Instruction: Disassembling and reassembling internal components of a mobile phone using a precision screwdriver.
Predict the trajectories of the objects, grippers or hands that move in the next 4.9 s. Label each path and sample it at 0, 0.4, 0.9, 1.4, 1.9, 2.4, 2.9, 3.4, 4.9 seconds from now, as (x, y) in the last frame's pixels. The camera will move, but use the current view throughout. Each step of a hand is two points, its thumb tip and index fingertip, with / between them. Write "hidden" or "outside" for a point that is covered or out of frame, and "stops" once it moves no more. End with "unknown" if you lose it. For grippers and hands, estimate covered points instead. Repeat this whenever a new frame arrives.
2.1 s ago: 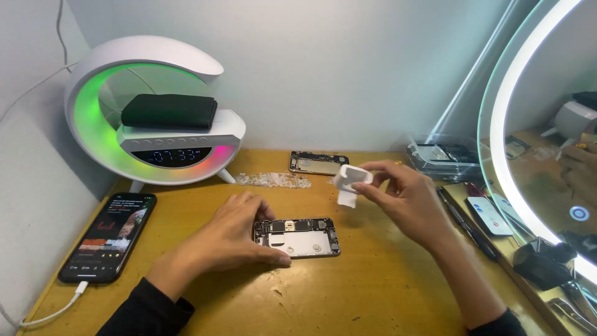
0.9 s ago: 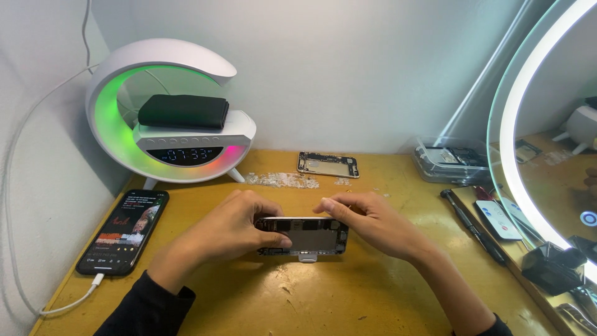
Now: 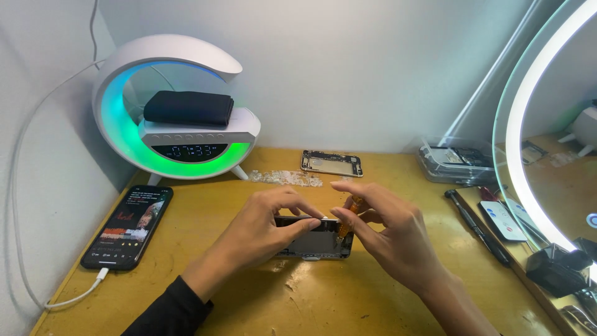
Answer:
orange precision screwdriver: (347, 220) (344, 223) (345, 224) (345, 223) (347, 222) (344, 222) (342, 213) (348, 204) (344, 220)
left hand: (320, 224)/(323, 220) (319, 224)/(320, 220) (320, 223)/(321, 220) (319, 223)/(320, 221) (319, 223)/(323, 218) (318, 222)/(325, 216) (318, 225)/(322, 219) (323, 208)/(321, 215) (320, 218)/(319, 223)
right hand: (336, 216)/(332, 186) (331, 223)/(327, 195) (332, 224)/(327, 192) (337, 210)/(332, 184) (329, 207)/(332, 209) (331, 199)/(317, 202) (334, 211)/(320, 201) (342, 202)/(328, 190) (330, 213)/(324, 211)

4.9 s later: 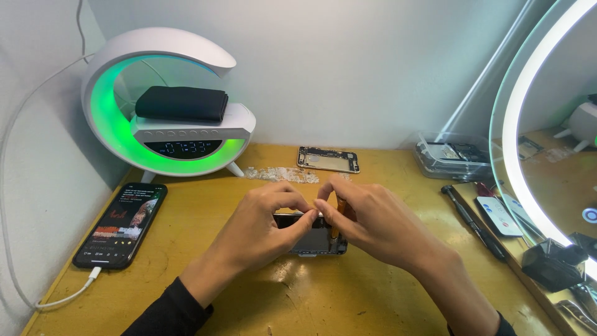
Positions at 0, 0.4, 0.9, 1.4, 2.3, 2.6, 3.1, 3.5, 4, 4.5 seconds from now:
orange precision screwdriver: (339, 217) (341, 215) (342, 208) (341, 209) (340, 211) (340, 210) (346, 203) (349, 199) (326, 216) (324, 215)
left hand: (315, 215)/(314, 220) (314, 217)/(313, 222) (315, 219)/(316, 218) (315, 222)/(318, 217) (314, 219)/(317, 218) (313, 220)/(315, 218) (321, 242)/(319, 226) (311, 231)/(310, 229) (302, 222)/(298, 220) (300, 238)/(297, 239)
right hand: (324, 210)/(318, 208) (329, 211)/(317, 203) (335, 207)/(324, 191) (330, 210)/(322, 194) (333, 211)/(321, 197) (333, 211)/(322, 196) (342, 193)/(334, 176) (352, 185)/(346, 167) (320, 214)/(313, 196) (317, 216)/(312, 200)

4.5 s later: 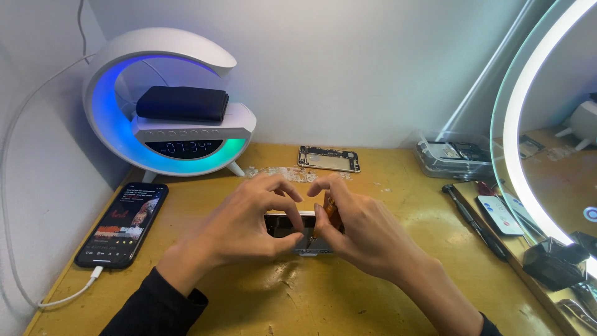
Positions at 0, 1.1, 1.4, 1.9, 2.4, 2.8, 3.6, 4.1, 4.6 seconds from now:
right hand: (318, 215)/(313, 198) (326, 213)/(318, 194) (326, 214)/(319, 195) (327, 214)/(317, 195) (322, 214)/(313, 200) (322, 210)/(313, 202) (322, 206)/(313, 199) (323, 214)/(313, 201) (308, 206)/(316, 212)

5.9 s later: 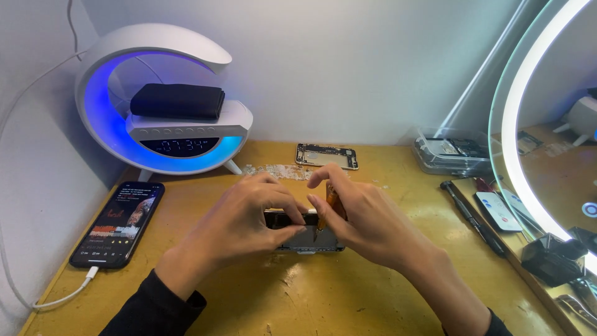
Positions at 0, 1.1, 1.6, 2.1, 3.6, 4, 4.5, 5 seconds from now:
orange precision screwdriver: (326, 205) (337, 195) (321, 210) (320, 210) (318, 215) (317, 214) (328, 194) (329, 191)
left hand: (304, 231)/(299, 231) (301, 221)/(297, 223) (295, 223)/(292, 223) (294, 223)/(292, 224) (297, 222)/(293, 224) (295, 223)/(293, 222) (306, 230)/(297, 227) (309, 232)/(301, 226)
right hand: (311, 202)/(313, 192) (330, 181)/(335, 175) (309, 209)/(305, 190) (311, 209)/(306, 190) (296, 199)/(294, 191) (300, 201)/(294, 195) (326, 177)/(315, 165) (332, 172)/(324, 158)

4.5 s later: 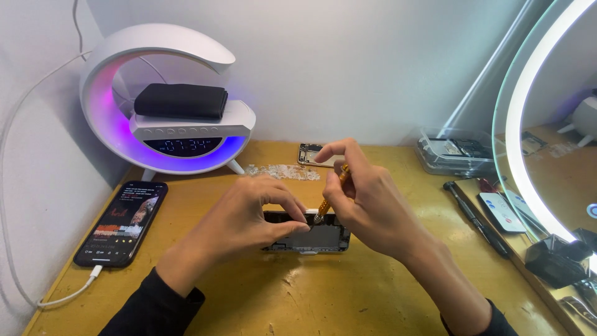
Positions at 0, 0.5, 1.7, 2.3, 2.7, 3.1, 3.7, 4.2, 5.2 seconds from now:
orange precision screwdriver: (331, 194) (333, 191) (310, 209) (311, 208) (311, 208) (310, 210) (309, 214) (310, 216) (313, 204)
left hand: (309, 230)/(300, 227) (312, 232)/(304, 227) (297, 221)/(295, 217) (296, 222)/(294, 217) (297, 223)/(294, 216) (298, 222)/(295, 217) (296, 222)/(291, 219) (297, 222)/(295, 215) (300, 221)/(297, 220)
right hand: (329, 178)/(318, 165) (335, 172)/(328, 159) (306, 202)/(301, 187) (306, 203)/(301, 188) (307, 202)/(303, 187) (306, 201)/(301, 195) (299, 202)/(292, 197) (294, 195)/(288, 194) (310, 191)/(301, 190)

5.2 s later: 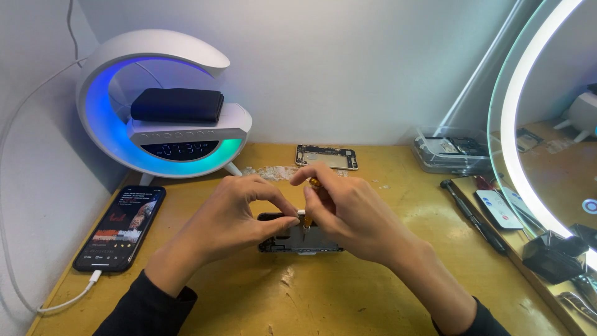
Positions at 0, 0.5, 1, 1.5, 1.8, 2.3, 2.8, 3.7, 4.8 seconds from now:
orange precision screwdriver: (310, 205) (324, 191) (331, 188) (410, 170) (425, 170) (426, 168) (423, 173) (355, 233) (359, 228)
left hand: (297, 222)/(294, 221) (303, 234)/(298, 232) (308, 226)/(301, 226) (336, 198)/(340, 197) (354, 222)/(347, 215) (355, 216)/(341, 199) (353, 219)/(338, 204) (313, 256)/(302, 260) (329, 264)/(321, 258)
right hand: (307, 192)/(297, 191) (333, 171)/(321, 172) (340, 166)/(329, 167) (430, 154)/(416, 149) (445, 151)/(431, 152) (445, 150)/(432, 151) (444, 154)/(431, 154) (360, 218)/(350, 213) (364, 212)/(353, 208)

